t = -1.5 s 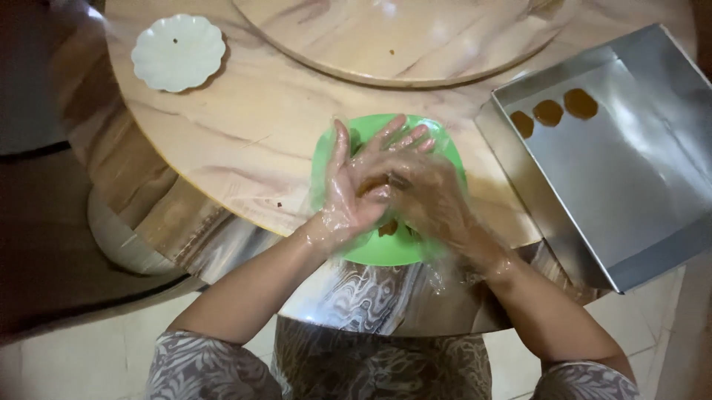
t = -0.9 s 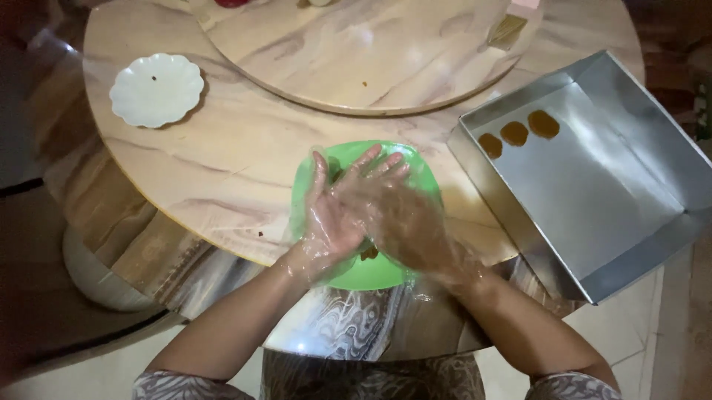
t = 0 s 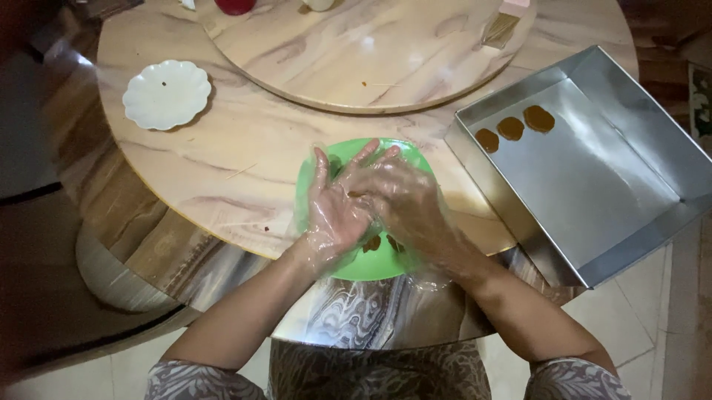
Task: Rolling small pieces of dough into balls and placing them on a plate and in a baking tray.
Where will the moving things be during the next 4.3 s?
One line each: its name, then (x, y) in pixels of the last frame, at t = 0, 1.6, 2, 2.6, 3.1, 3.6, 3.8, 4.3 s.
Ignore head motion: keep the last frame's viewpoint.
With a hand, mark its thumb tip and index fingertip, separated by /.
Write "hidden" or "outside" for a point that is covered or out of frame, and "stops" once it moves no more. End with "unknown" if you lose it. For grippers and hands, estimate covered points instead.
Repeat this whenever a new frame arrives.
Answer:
small brown dough piece: (357, 194) hidden (345, 206) (349, 201) (353, 197) (365, 208) (358, 197) hidden
left hand: (310, 150)/(373, 141) (320, 149)/(371, 156) (318, 150)/(390, 141) (317, 159)/(380, 143) (312, 162)/(375, 143) (320, 157)/(387, 142) (317, 161)/(386, 149) (322, 159)/(388, 150)
right hand: (348, 200)/(350, 186) (363, 195)/(358, 194) (368, 179)/(377, 141) (356, 185)/(357, 186) (345, 205)/(341, 177) (350, 213)/(351, 204) (347, 193)/(345, 192) (366, 184)/(361, 195)

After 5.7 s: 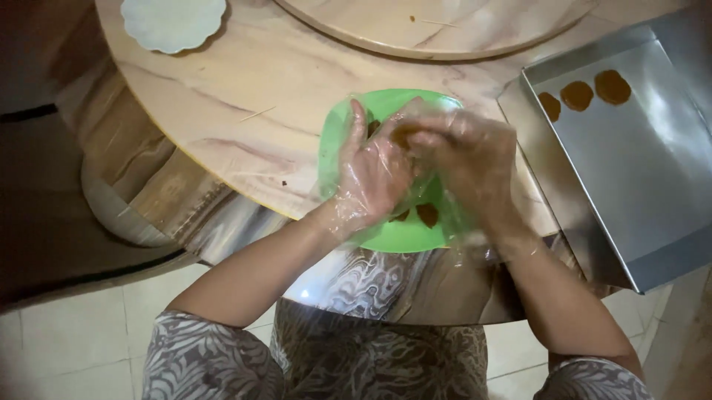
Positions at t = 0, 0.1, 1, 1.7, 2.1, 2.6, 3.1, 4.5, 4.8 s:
small brown dough piece: (405, 134) (384, 155) (406, 158) (386, 145) (401, 163) (397, 157) (410, 164) (406, 159) (394, 158)
left hand: (350, 105)/(421, 100) (344, 102)/(420, 94) (358, 97)/(433, 100) (356, 93)/(426, 96) (363, 103)/(439, 135) (359, 104)/(442, 107) (355, 103)/(433, 107) (354, 101)/(431, 100) (352, 103)/(431, 100)
right hand: (408, 145)/(409, 125) (396, 160)/(396, 149) (399, 154)/(401, 148) (442, 116)/(459, 98) (389, 171)/(381, 156) (408, 141)/(410, 141) (385, 174)/(387, 159) (408, 152)/(414, 153) (396, 157)/(399, 149)

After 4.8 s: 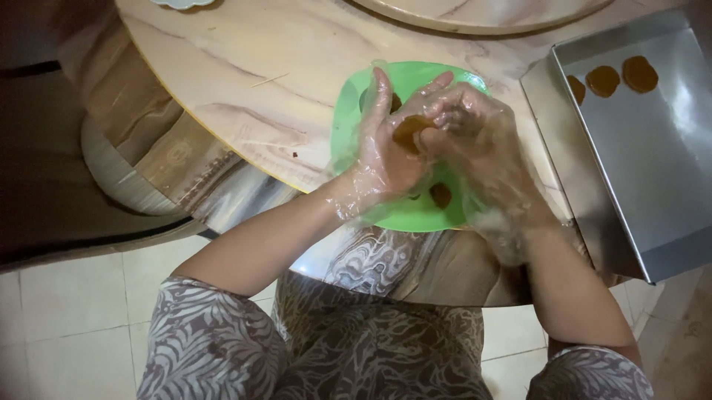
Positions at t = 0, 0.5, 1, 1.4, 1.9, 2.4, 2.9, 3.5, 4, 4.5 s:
small brown dough piece: (413, 133) (424, 138) (400, 148) (408, 145) (417, 135) (411, 147) (427, 121) (430, 131) (418, 143) (412, 133)
left hand: (373, 71)/(454, 75) (373, 74)/(459, 82) (360, 61)/(448, 61) (355, 66)/(438, 62) (372, 71)/(451, 73) (372, 72)/(451, 76) (375, 73)/(447, 74) (375, 75)/(456, 67) (373, 75)/(453, 75) (389, 69)/(448, 99)
right hand: (419, 130)/(421, 123) (419, 128)/(423, 122) (408, 145)/(406, 115) (413, 148)/(402, 135) (430, 128)/(428, 131) (415, 131)/(420, 136) (391, 141)/(406, 120) (396, 150)/(399, 126) (418, 122)/(408, 114) (407, 134)/(410, 115)

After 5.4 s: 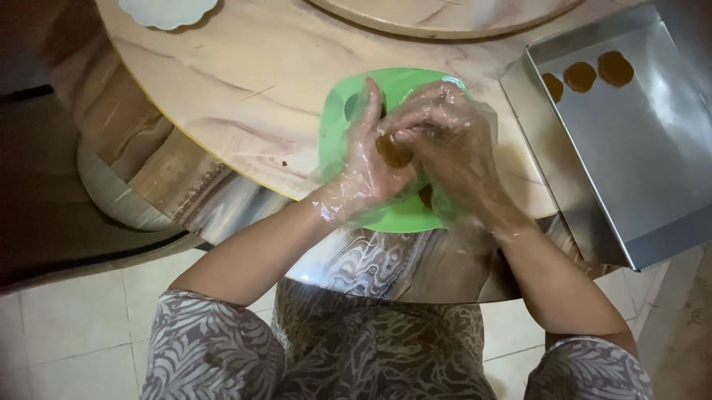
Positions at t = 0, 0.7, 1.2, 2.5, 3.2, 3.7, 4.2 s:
small brown dough piece: (394, 149) hidden hidden (388, 138) (390, 144) (411, 116) (389, 125)
left hand: (374, 81)/(430, 109) (351, 84)/(442, 75) (346, 78)/(446, 65) (331, 72)/(410, 59) (345, 81)/(420, 74) (354, 85)/(426, 78) (351, 80)/(425, 77)
right hand: (385, 131)/(386, 125) (414, 141)/(396, 145) (390, 162)/(396, 154) (387, 143)/(397, 134) (380, 160)/(378, 143) (408, 118)/(391, 112) (412, 111)/(401, 102)

